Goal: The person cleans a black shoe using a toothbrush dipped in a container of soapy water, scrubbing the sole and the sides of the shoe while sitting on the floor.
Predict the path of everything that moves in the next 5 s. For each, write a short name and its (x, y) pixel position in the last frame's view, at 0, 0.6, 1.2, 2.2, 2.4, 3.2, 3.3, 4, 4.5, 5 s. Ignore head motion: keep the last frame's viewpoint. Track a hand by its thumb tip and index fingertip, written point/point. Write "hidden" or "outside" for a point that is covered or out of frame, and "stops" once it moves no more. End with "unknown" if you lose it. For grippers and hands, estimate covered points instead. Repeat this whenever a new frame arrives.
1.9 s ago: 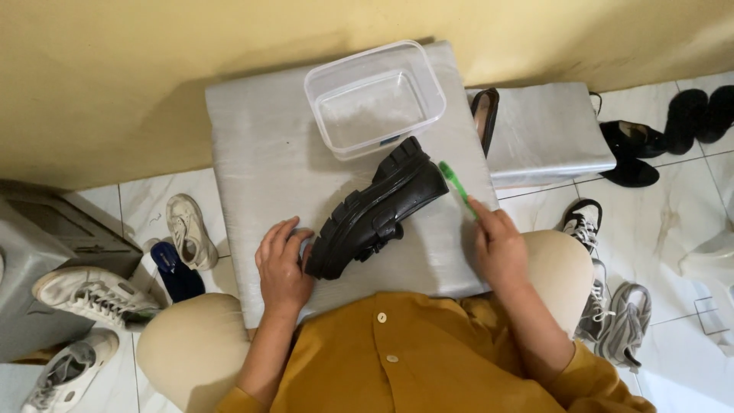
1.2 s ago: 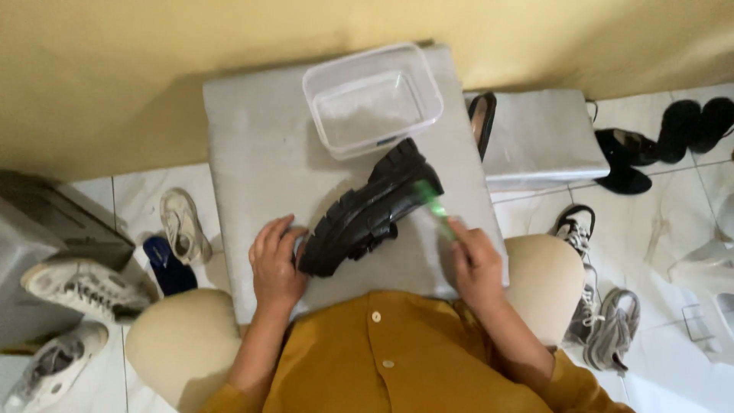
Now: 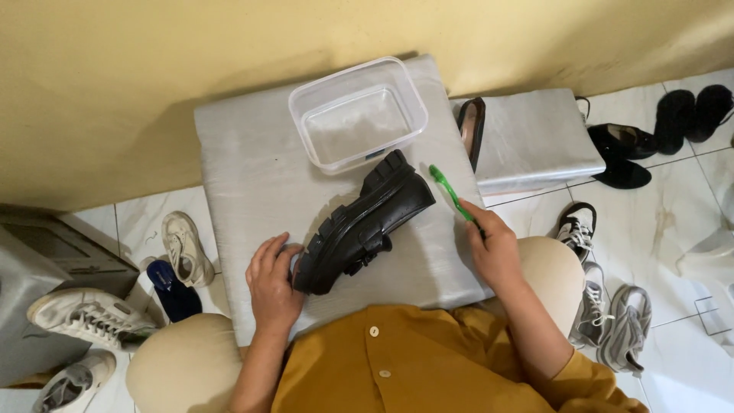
green toothbrush: (451, 193) (453, 195) (430, 212) (447, 201) (439, 205) (440, 217) (412, 237) (432, 225) (408, 268) (433, 261)
left hand: (299, 259)/(300, 250) (299, 259)/(300, 250) (299, 260)/(300, 251) (301, 260)/(301, 251) (299, 260)/(301, 251) (300, 260)/(301, 250) (301, 259)/(301, 250) (301, 259)/(300, 251) (299, 259)/(300, 250) (199, 322)/(189, 307)
right hand: (469, 225)/(460, 202) (475, 227)/(465, 206) (453, 250)/(443, 229) (462, 233)/(457, 212) (459, 241)/(452, 219) (460, 246)/(448, 225) (434, 267)/(420, 248) (451, 255)/(438, 231) (426, 287)/(411, 269) (461, 289)/(442, 266)

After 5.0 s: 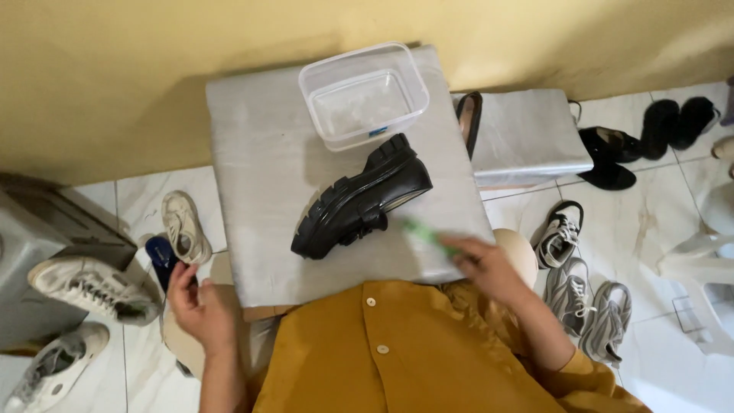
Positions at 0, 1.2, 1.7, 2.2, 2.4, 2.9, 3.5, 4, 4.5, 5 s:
green toothbrush: (429, 235) (445, 165) (446, 151) (449, 176) (450, 173) (454, 167) (370, 240) (389, 227) (428, 208) (444, 200)
right hand: (455, 262)/(437, 239) (462, 197)/(459, 169) (467, 179)/(459, 157) (468, 209)/(464, 181) (465, 201)/(464, 174) (465, 200)/(464, 176) (404, 272)/(388, 247) (422, 265)/(409, 238) (445, 246)/(438, 222) (456, 236)/(451, 212)

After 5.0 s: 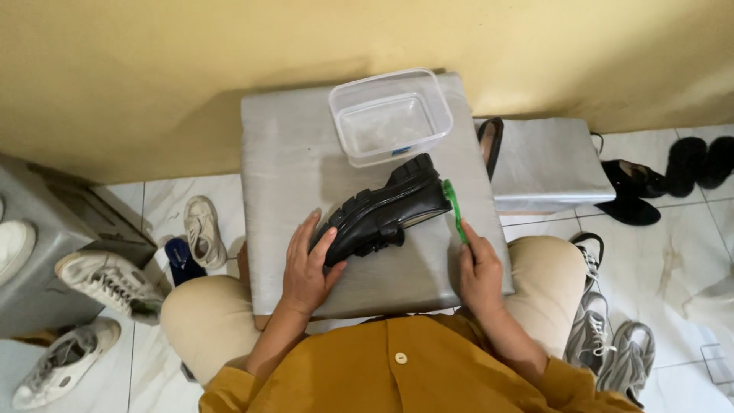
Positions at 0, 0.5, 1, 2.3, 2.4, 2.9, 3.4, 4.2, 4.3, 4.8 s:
green toothbrush: (455, 211) (413, 228) (427, 221) (439, 214) (390, 236) (350, 271) (381, 244) (385, 239) (382, 247) (354, 275)
left hand: (347, 258)/(334, 226) (349, 257)/(336, 223) (349, 258)/(336, 222) (350, 257)/(336, 225) (350, 256)/(337, 223) (352, 255)/(334, 229) (351, 256)/(334, 223) (352, 256)/(319, 218) stops
right hand: (466, 248)/(462, 222) (436, 267)/(427, 243) (447, 258)/(440, 235) (453, 252)/(449, 227) (417, 275)/(404, 248) (395, 300)/(372, 278) (412, 281)/(398, 257) (414, 277)/(400, 252) (412, 284)/(399, 260) (395, 297)/(375, 280)

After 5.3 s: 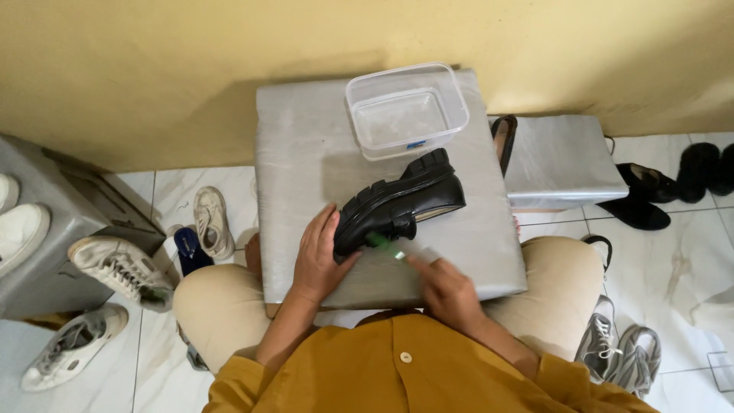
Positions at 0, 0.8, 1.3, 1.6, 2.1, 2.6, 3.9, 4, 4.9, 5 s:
black leather loafer: (398, 203) (397, 204) (398, 204) (399, 205) (393, 215) (393, 216) (347, 189) (351, 184) stops
green toothbrush: (393, 250) (380, 269) (388, 255) (400, 249) (506, 204) (483, 198) (364, 104) (398, 96) (419, 109) (416, 122)
left hand: (360, 249)/(337, 210) (357, 245)/(337, 209) (356, 243)/(340, 212) (360, 250)/(346, 216) (352, 245)/(310, 191) (326, 261)/(314, 204) (379, 288)/(382, 238) (388, 276)/(393, 232) (277, 183)/(281, 169) (277, 181)/(282, 173)
right hand: (425, 280)/(412, 262) (421, 289)/(405, 275) (420, 284)/(412, 268) (434, 278)/(423, 260) (502, 241)/(512, 219) (473, 227)/(497, 197) (391, 127)/(378, 110) (422, 113)/(414, 101) (444, 111)/(440, 108) (442, 122)/(438, 119)

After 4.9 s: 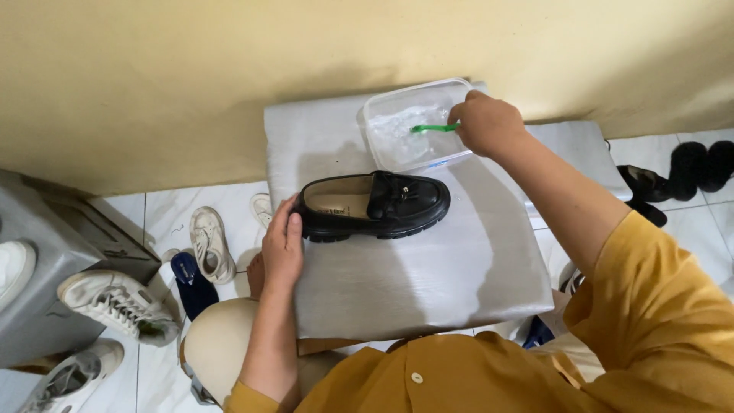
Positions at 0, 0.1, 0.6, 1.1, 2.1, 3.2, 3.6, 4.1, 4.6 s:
black leather loafer: (372, 206) (372, 208) (379, 226) stops
green toothbrush: (436, 127) (434, 141) (469, 158) (455, 213) (442, 225) (421, 257) (437, 243) (459, 230) (444, 234)
left hand: (294, 213)/(295, 196) (293, 211)/(295, 200) (285, 221)/(282, 206) (292, 221)/(273, 204) (282, 240)/(259, 223) (287, 265)/(268, 253) stops
right hand: (462, 129)/(457, 126) (463, 141)/(456, 137) (492, 180)/(486, 166) (473, 237)/(469, 221) (457, 250)/(454, 231) (439, 279)/(435, 262) (455, 265)/(453, 251) (472, 266)/(470, 245) (457, 269)/(454, 248)

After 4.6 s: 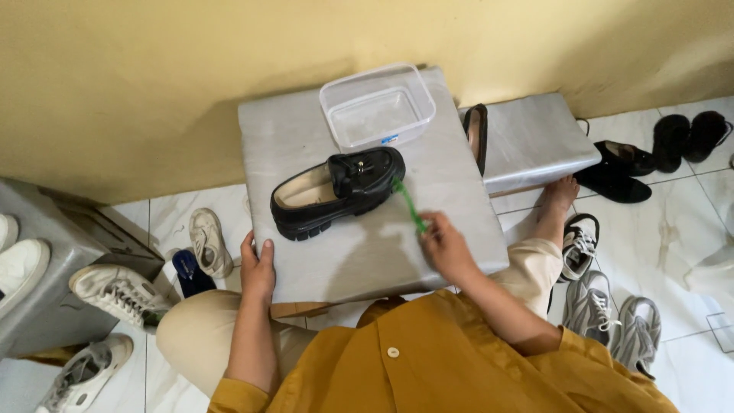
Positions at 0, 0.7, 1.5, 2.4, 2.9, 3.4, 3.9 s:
green toothbrush: (409, 205) (401, 215) (347, 221) (327, 234) (321, 239) (353, 228) (343, 241)
left hand: (266, 239)/(253, 232) (266, 237)/(253, 231) (267, 236)/(255, 232) (271, 262)/(249, 246) (288, 297)/(262, 278) (285, 253)/(261, 225) (283, 240)/(263, 217)
right hand: (424, 237)/(420, 218) (409, 249)/(407, 231) (390, 228)/(371, 226) (373, 233)/(353, 233) (365, 233)/(348, 237) (392, 232)/(372, 229) (392, 243)/(366, 239)

